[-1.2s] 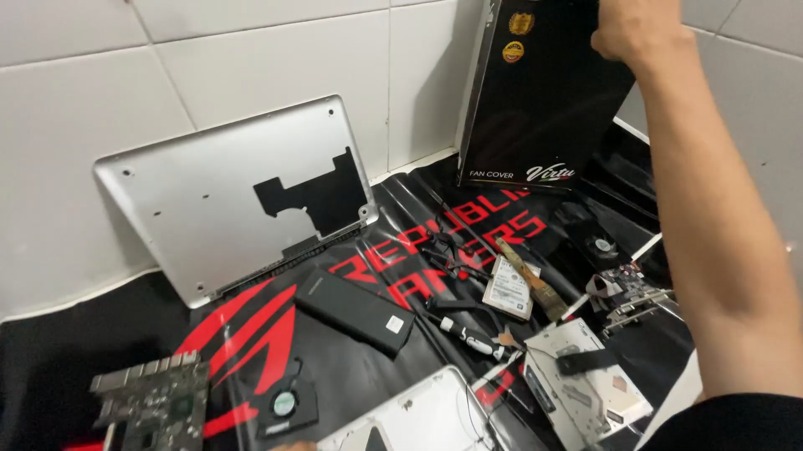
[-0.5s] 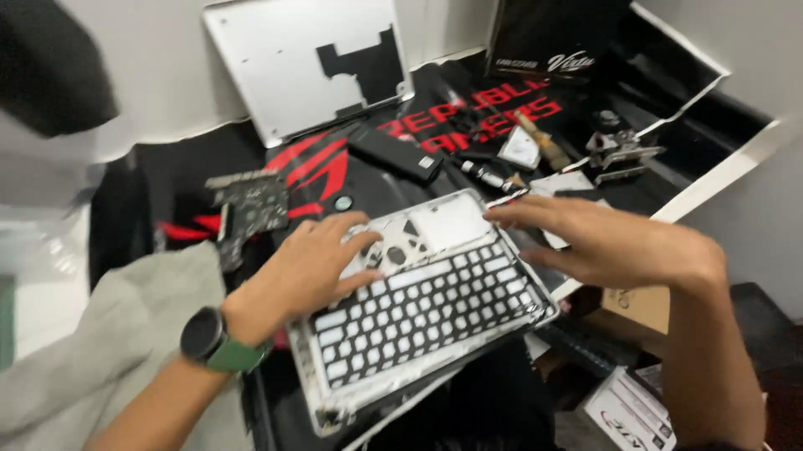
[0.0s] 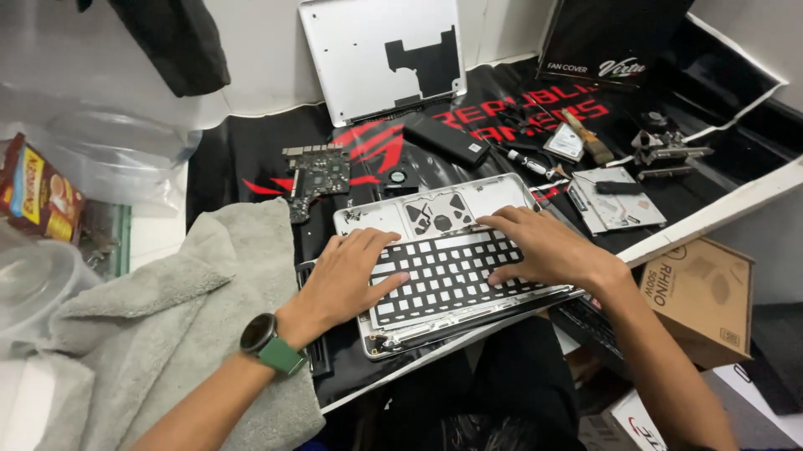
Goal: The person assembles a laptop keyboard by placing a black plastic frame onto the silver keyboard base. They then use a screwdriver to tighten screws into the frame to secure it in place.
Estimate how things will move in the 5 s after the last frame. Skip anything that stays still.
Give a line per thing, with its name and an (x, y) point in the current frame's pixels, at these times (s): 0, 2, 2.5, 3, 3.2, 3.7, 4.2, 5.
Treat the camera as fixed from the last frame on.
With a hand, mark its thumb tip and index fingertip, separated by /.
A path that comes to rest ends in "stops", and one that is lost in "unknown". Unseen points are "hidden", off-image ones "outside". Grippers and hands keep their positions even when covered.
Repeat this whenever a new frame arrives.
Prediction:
black keyboard backlight sheet: (454, 276) (467, 256) (484, 264) (501, 271) (491, 267) (477, 250) (481, 264) (480, 269)
left hand: (403, 279)/(400, 242) (402, 274)/(412, 257) (397, 246)/(412, 238) (388, 283)/(426, 283) (375, 288)/(408, 295) (387, 272)/(394, 255) (390, 270)/(390, 234) (390, 280)/(386, 241)

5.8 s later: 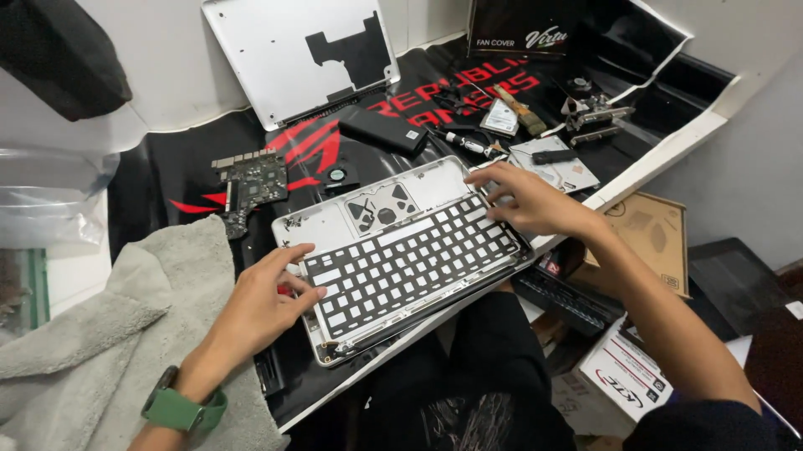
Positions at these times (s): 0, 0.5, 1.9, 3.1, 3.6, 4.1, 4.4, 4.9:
left hand: (321, 292)/(314, 246) (319, 276)/(316, 255) (325, 285)/(322, 258) (336, 287)/(325, 250) (359, 264)/(353, 242) (357, 265)/(352, 257) (336, 262)/(338, 247) (329, 258)/(331, 227)
right hand: (493, 212)/(468, 180) (484, 220)/(466, 192) (414, 230)/(418, 226) (453, 276)/(428, 258) (390, 234)/(373, 226) (371, 223)/(367, 220) (376, 263)/(366, 253) (389, 253)/(374, 220)

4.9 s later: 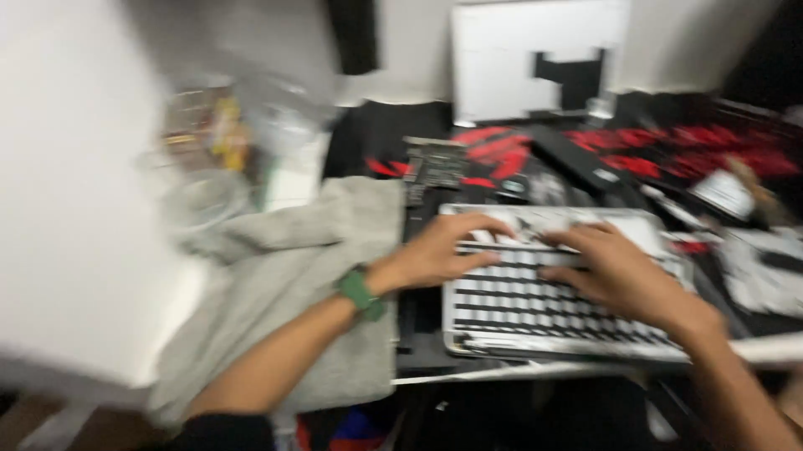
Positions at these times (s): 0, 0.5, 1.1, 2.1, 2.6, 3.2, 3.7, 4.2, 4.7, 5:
black keyboard backlight sheet: (558, 291) (591, 218) (699, 248) (582, 267) (578, 253) (553, 312) (583, 288) (577, 279) (574, 292) (574, 275)
left hand: (502, 257)/(515, 231) (476, 263)/(505, 214) (490, 239)/(500, 219) (472, 242)/(468, 219) (517, 267)/(514, 237) (523, 271)/(538, 245) (499, 265)/(507, 239) (475, 273)/(463, 229) (471, 285)/(486, 237) (471, 267)/(475, 225)
right hand: (547, 278)/(545, 241) (643, 219)/(647, 211) (740, 156)/(693, 158) (701, 309)/(718, 285) (602, 340)/(620, 334) (728, 292)/(690, 257) (694, 302)/(715, 273) (693, 292)/(696, 276) (694, 296)/(685, 291) (708, 291)/(705, 282)

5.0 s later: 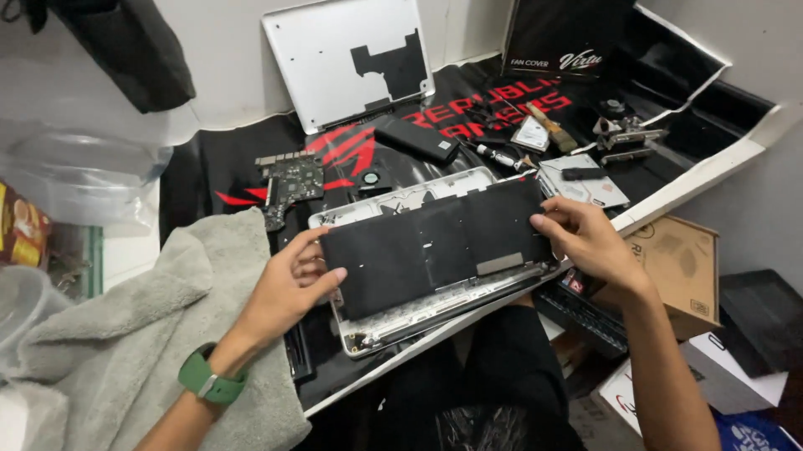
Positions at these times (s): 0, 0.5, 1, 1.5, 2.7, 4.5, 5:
black keyboard backlight sheet: (437, 248) (411, 241) (400, 224) (399, 239) (430, 221) hidden hidden
left hand: (341, 277)/(334, 234) (328, 261)/(302, 282) (322, 253)/(324, 243) (331, 251)/(328, 253) (401, 315)/(403, 270) (223, 280)/(248, 250) unknown
right hand: (537, 223)/(535, 216) (535, 253)/(525, 225) (552, 277)/(541, 269) (562, 306)/(556, 289) (477, 232)/(489, 227) unknown

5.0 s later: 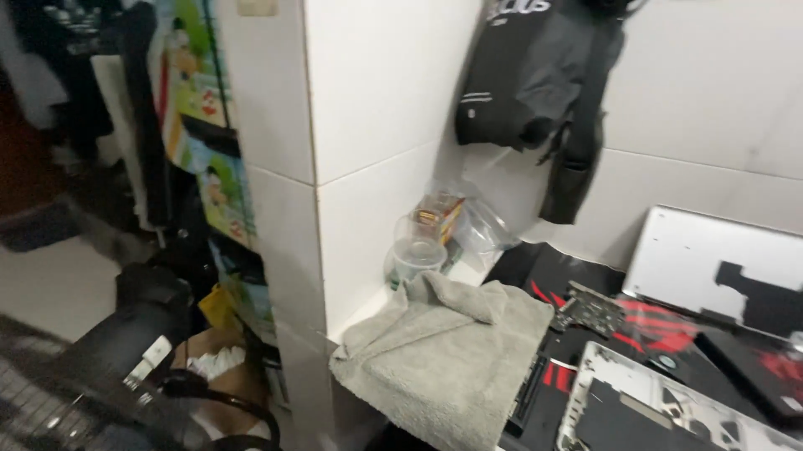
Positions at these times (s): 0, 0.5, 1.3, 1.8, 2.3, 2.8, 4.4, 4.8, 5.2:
left hand: outside (606, 378)/(627, 373) (637, 376)/(630, 376) (629, 375)/(627, 369) (622, 390)/(622, 383) (616, 401)/(632, 392) (602, 421)/(618, 418) (628, 422)/(635, 424) (682, 439)/(689, 424)

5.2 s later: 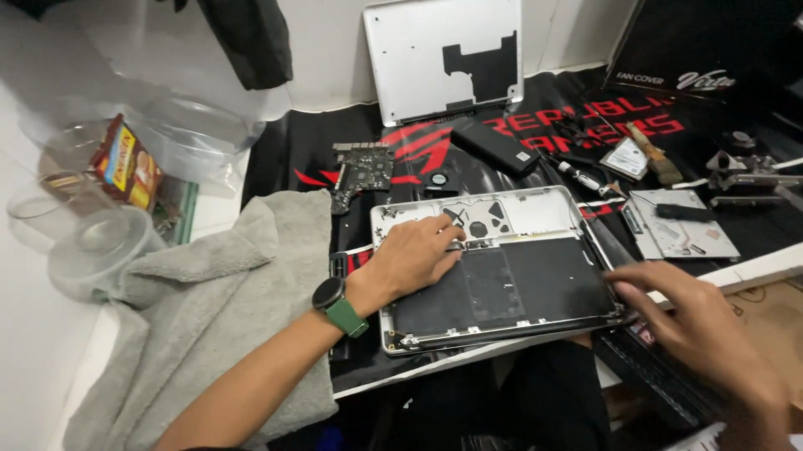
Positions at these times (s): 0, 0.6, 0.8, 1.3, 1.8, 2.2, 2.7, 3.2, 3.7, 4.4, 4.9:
black keyboard backlight sheet: (502, 288) (482, 293) (486, 294) (485, 295) (492, 287) (491, 290) (489, 289) (487, 286) (480, 287) (493, 288) (493, 290)
left hand: (460, 255)/(460, 238) (459, 261)/(456, 249) (460, 261)/(455, 251) (457, 261)/(453, 254) (413, 257)/(411, 239) (412, 273)/(405, 248) (411, 268)/(406, 247) (398, 358)/(389, 357) (398, 374)/(389, 365) (398, 360)/(395, 350) (418, 393)/(423, 347)
right hand: (619, 294)/(603, 283) (496, 261)/(500, 251) (492, 254)/(493, 248) (486, 255)/(483, 241) (468, 251)/(469, 244) (443, 284)/(443, 269) (420, 339)/(405, 315) (413, 342)/(381, 317) (426, 324)/(413, 307) (427, 326)/(403, 290) (515, 309)/(495, 279)

